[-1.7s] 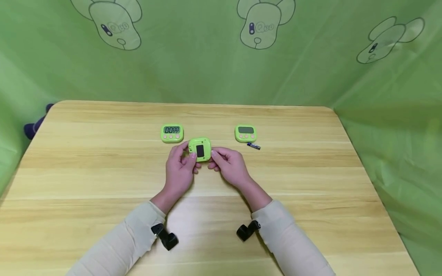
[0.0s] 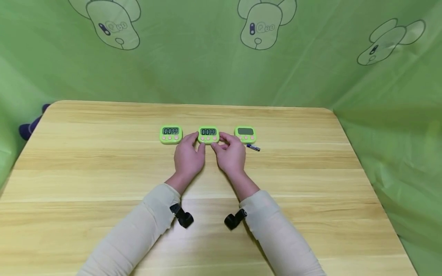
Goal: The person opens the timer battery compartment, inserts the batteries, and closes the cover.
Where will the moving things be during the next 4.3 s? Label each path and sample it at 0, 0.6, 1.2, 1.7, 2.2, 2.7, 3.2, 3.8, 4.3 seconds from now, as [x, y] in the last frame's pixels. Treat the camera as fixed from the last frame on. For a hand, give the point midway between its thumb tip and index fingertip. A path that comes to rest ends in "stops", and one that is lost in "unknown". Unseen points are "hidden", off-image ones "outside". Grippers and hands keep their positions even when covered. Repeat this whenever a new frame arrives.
green digital timer: [246, 134] [246, 134] [246, 134] [245, 134] [248, 133] [244, 140] [233, 151] [222, 160] [224, 159]
left hand: [212, 137] [213, 147] [250, 149] [251, 136] [251, 135] [247, 141] [237, 150] [228, 153] [230, 154]
right hand: [226, 138] [233, 154] [266, 146] [264, 136] [265, 136] [261, 144] [250, 157] [246, 155] [242, 158]

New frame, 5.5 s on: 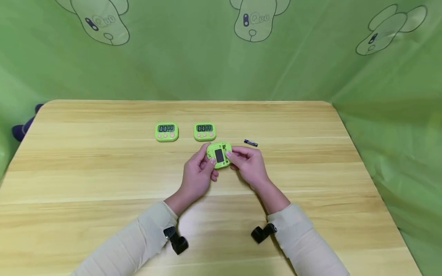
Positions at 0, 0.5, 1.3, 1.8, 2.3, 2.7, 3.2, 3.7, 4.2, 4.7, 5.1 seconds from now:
small dark battery: [251, 143] [251, 143] [251, 144] [252, 141] [242, 153] [230, 154] [225, 154] stops
green battery cover: [229, 153] [235, 154] [243, 163] [243, 163] [243, 163] [243, 163] [243, 163] [243, 163] [243, 163] [243, 159] [240, 157]
right hand: [237, 151] [245, 153] [263, 149] [263, 142] [255, 150] [241, 155] [238, 155] [241, 158] [240, 155] [250, 154] [251, 158]

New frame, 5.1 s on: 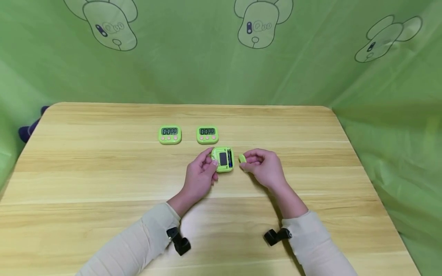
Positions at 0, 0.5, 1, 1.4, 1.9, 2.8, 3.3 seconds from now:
green digital timer: [222, 159] [223, 160] [223, 160] [223, 160] [226, 160] [243, 142] [242, 134]
green battery cover: [242, 159] [234, 157] [231, 159] [231, 159] [234, 160] hidden hidden
left hand: [226, 154] [227, 154] [227, 155] [226, 155] [231, 155] [248, 143] [246, 137]
right hand: [253, 160] [245, 154] [241, 156] [241, 157] [245, 159] [262, 145] [258, 136]

